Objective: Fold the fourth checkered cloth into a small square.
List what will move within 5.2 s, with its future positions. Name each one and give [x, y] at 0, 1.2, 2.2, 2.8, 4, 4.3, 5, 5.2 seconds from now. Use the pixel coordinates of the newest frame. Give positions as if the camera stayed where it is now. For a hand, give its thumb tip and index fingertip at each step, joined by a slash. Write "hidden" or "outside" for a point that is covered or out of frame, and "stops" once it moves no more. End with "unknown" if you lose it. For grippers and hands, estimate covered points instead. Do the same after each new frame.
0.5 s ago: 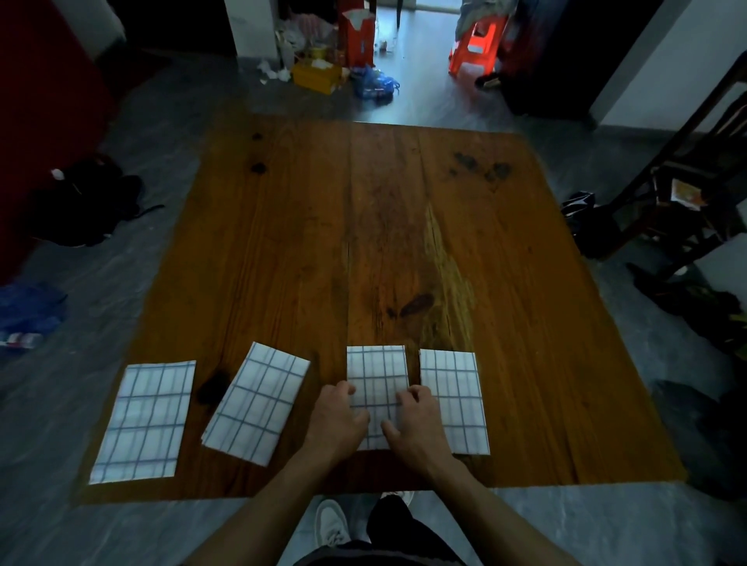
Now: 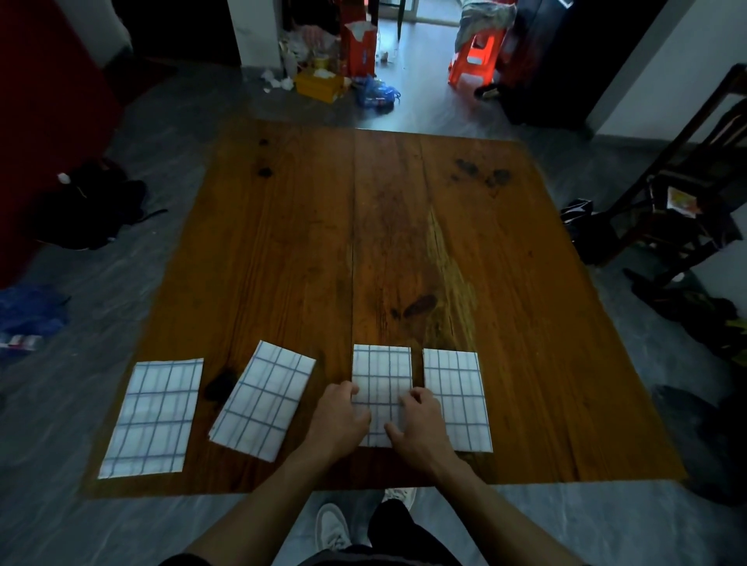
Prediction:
folded white checkered cloth: [264, 400] [267, 399] [277, 399] [304, 390] stops
left hand: [367, 406]/[357, 382] [255, 401]/[245, 380] [257, 411]/[252, 387] [287, 408]/[281, 383] [298, 413]/[294, 386] [294, 412]/[289, 379] [234, 396]/[224, 371] [196, 405]/[190, 381]
right hand: [382, 417]/[398, 390] [303, 408]/[308, 385] [281, 405]/[301, 384] [309, 392]/[326, 376] [312, 401]/[325, 386] [311, 397]/[328, 378] [275, 396]/[281, 374] [238, 405]/[242, 380]

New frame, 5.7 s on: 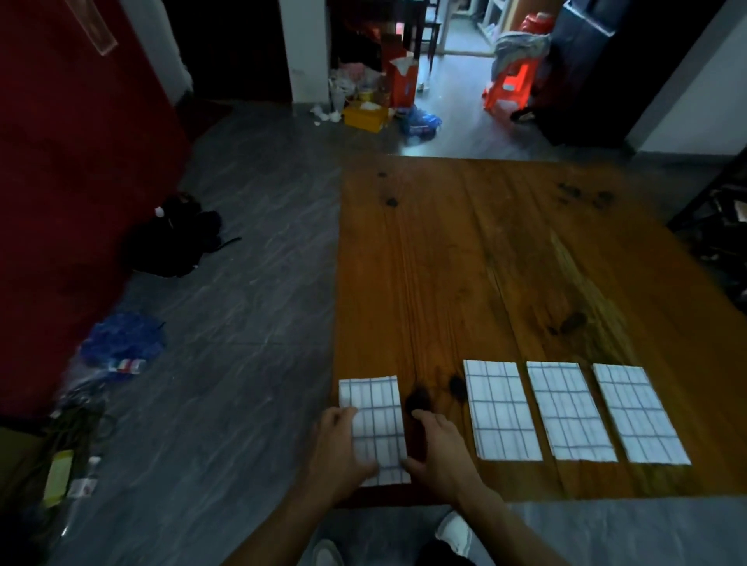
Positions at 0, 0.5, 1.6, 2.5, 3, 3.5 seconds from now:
folded white checkered cloth: [375, 429] [375, 431] [423, 402] stops
left hand: [379, 460]/[357, 405] [370, 449]/[356, 408] [420, 414]/[405, 380] [419, 416]/[405, 381] [426, 421]/[411, 384] [423, 422]/[406, 385]
right hand: [400, 456]/[413, 404] [390, 476]/[393, 415] [429, 414]/[442, 381] [429, 424]/[444, 396] [435, 419]/[450, 392] [433, 418]/[448, 390]

